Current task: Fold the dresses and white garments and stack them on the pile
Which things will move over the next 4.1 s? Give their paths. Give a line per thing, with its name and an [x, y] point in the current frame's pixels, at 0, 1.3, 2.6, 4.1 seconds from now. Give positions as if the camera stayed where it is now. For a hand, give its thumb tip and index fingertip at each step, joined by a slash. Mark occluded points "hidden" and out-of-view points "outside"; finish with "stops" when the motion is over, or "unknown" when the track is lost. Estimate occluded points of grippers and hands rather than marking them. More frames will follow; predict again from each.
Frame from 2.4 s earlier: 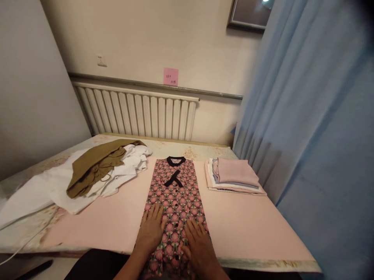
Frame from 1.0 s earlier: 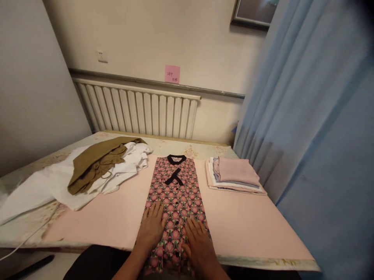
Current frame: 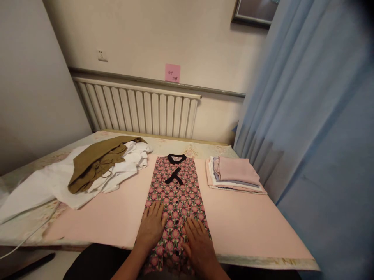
left hand: [166, 215]/[165, 204] [166, 215]/[164, 204] [165, 215]/[164, 204] [130, 241]/[149, 224]
right hand: [185, 241]/[183, 224] [185, 241]/[183, 225] [185, 241]/[183, 226] [220, 252]/[209, 232]

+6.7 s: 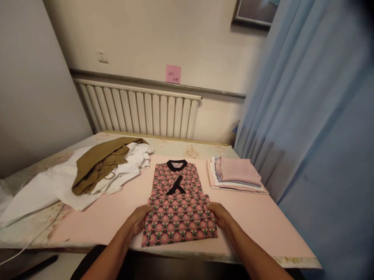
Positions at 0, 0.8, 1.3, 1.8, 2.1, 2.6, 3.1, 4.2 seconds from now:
left hand: [158, 206]/[159, 206] [171, 209]/[171, 200] [172, 213]/[171, 202] stops
right hand: [204, 207]/[203, 207] [206, 202]/[203, 198] [213, 218]/[213, 207] [218, 217]/[217, 207] [202, 212]/[198, 202] [192, 217]/[192, 205] stops

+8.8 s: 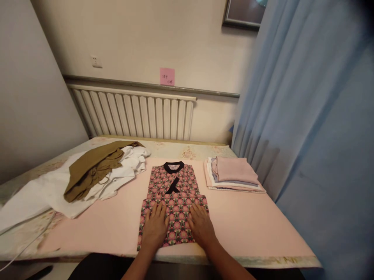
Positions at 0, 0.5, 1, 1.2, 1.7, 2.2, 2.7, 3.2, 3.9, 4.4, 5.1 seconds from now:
left hand: [167, 216]/[166, 205] [167, 216]/[166, 206] [167, 216]/[166, 205] [167, 216]/[166, 206] [175, 216]/[174, 205] [184, 222]/[185, 208] [171, 213]/[171, 200] [162, 202]/[161, 192] stops
right hand: [191, 218]/[189, 208] [190, 218]/[189, 208] [191, 218]/[189, 208] [191, 218]/[189, 208] [191, 217]/[189, 208] [191, 216]/[189, 208] [191, 217]/[188, 208] [190, 217]/[187, 205] [185, 207]/[185, 194] unknown

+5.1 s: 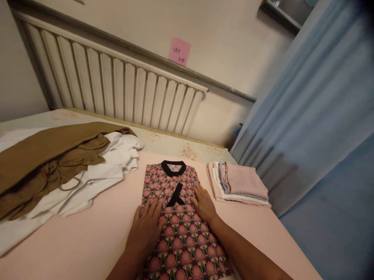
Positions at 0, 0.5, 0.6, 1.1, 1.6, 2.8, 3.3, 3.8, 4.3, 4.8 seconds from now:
left hand: [162, 218]/[163, 202] [162, 218]/[163, 202] [162, 218]/[163, 202] [161, 218]/[163, 201] [161, 218]/[163, 201] [161, 219]/[163, 201] [161, 219]/[163, 201] [161, 218]/[162, 202] [158, 212]/[154, 198] [161, 202]/[155, 190]
right hand: [191, 198]/[193, 187] [189, 192]/[192, 182] [189, 191]/[192, 181] [188, 185]/[191, 176] [187, 182]/[190, 174] [187, 175]/[190, 168] [193, 165]/[193, 163] [193, 225]/[192, 206] stops

